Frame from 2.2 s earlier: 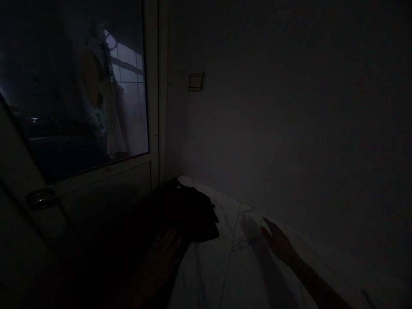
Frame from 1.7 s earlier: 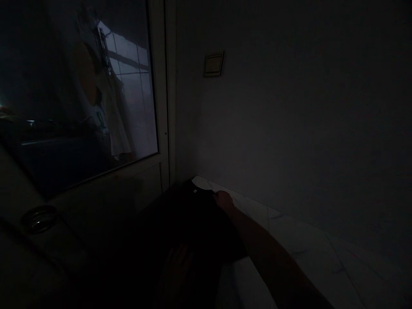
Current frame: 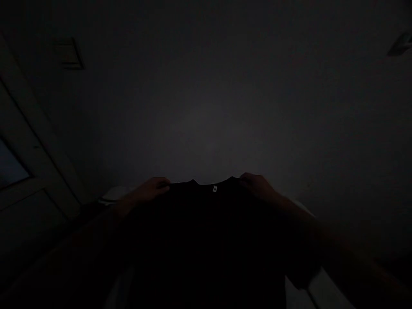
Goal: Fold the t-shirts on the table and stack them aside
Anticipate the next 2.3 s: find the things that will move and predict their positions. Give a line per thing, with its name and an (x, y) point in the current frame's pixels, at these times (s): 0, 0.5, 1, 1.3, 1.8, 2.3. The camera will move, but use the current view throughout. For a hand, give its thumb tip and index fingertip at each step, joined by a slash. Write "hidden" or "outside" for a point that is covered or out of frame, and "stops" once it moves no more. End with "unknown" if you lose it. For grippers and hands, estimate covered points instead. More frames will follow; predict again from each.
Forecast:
black t-shirt with white neck label: (211, 253) (203, 243) (201, 252) (203, 253) (203, 295) outside
left hand: (168, 190)/(169, 189) (178, 195)/(176, 194) unknown
right hand: (240, 182)/(238, 184) (228, 195)/(224, 193) (257, 214)/(257, 215) (261, 202)/(262, 203) outside outside

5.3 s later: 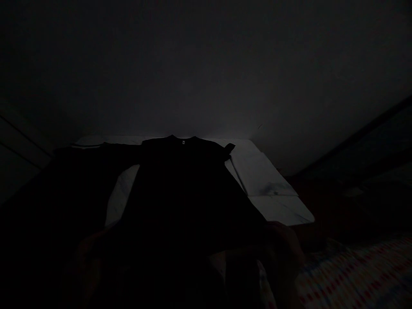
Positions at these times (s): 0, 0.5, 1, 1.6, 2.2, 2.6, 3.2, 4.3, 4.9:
black t-shirt with white neck label: (182, 196) (183, 204) (182, 192) (183, 180) (182, 180) (182, 188) (183, 197) (182, 190) (179, 179)
right hand: (259, 236)/(257, 226) (266, 251)/(261, 243) (245, 191)/(239, 187) (198, 149)/(200, 143) (196, 150)/(198, 143) (207, 162)/(208, 156) (211, 191)/(214, 179) (205, 193)/(202, 183) (146, 159)/(149, 151)

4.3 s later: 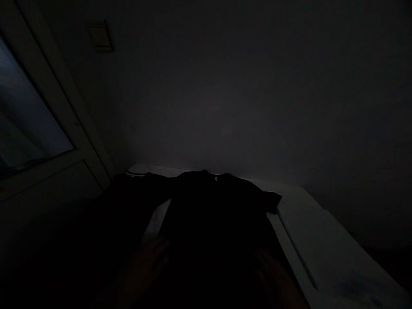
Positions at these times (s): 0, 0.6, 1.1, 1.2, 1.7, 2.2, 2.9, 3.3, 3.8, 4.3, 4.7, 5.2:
black t-shirt with white neck label: (216, 245) (211, 224) (211, 217) (211, 215) (213, 219) (214, 222) (214, 222) (213, 221) (213, 226) (213, 223) stops
left hand: (160, 257)/(168, 241) (170, 176)/(169, 175) (166, 175)/(168, 171) (165, 174)/(167, 170) (175, 183)/(168, 173) (173, 186)/(166, 173) (169, 189)/(173, 180) (191, 200)/(194, 186) (194, 202)/(193, 192) (207, 185)/(206, 178) (207, 186)/(202, 176) (221, 238)/(230, 226)
right hand: (248, 261)/(242, 242) (181, 195)/(185, 185) (181, 186)/(183, 181) (181, 183)/(182, 176) (179, 184)/(181, 176) (179, 183)/(181, 176) (178, 182)/(181, 176) (182, 180)/(181, 173) (237, 194)/(238, 188) (229, 187)/(230, 180) stops

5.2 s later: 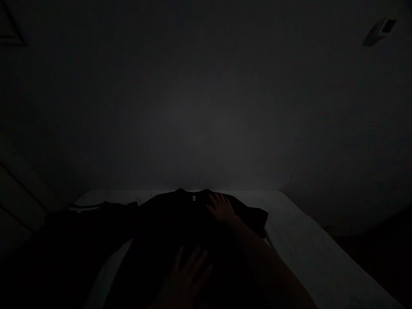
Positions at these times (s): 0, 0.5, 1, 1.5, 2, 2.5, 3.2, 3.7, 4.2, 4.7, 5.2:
black t-shirt with white neck label: (193, 257) (194, 268) (192, 275) (194, 283) (198, 301) outside outside (201, 262) (205, 244) stops
left hand: (200, 286)/(211, 265) outside/(210, 288) (168, 217)/(169, 205) (171, 230)/(172, 217) (173, 270)/(175, 247) outside outside/(158, 293) (191, 256)/(197, 237) (228, 207)/(226, 198) (234, 207)/(233, 197) (236, 207)/(233, 196)
right hand: (206, 205)/(210, 195) (209, 204)/(212, 193) (233, 220)/(237, 208) (227, 228)/(230, 213) (224, 254)/(228, 232) (230, 277)/(233, 249) (191, 286)/(194, 252) (227, 235)/(228, 220) (244, 227)/(246, 218) (257, 205)/(256, 204) (251, 210)/(252, 215)

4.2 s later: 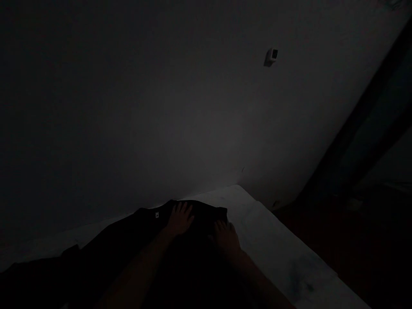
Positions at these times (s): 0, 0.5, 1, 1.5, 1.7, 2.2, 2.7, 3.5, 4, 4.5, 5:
black t-shirt with white neck label: (174, 266) (172, 266) (172, 267) (172, 268) (172, 269) (169, 271) (164, 274) (160, 269) (158, 279) (158, 284) (157, 284)
left hand: (194, 215)/(192, 206) (201, 213)/(199, 203) stops
right hand: (210, 232)/(212, 222) (219, 206)/(218, 205) (213, 214)/(215, 218) (216, 210)/(216, 210) (222, 209)/(223, 210) (222, 210)/(220, 204) (195, 228)/(197, 215) (131, 232)/(132, 222) stops

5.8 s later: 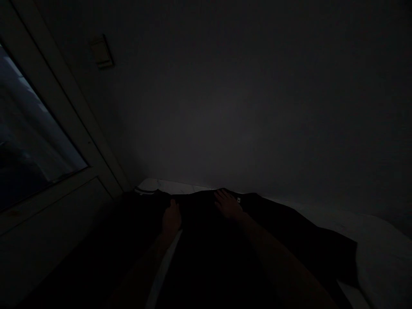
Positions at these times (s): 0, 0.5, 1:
black t-shirt with white neck label: (237, 260) (238, 261) (245, 277)
left hand: (177, 206)/(178, 206) (203, 227)/(203, 213) (206, 234)/(205, 218)

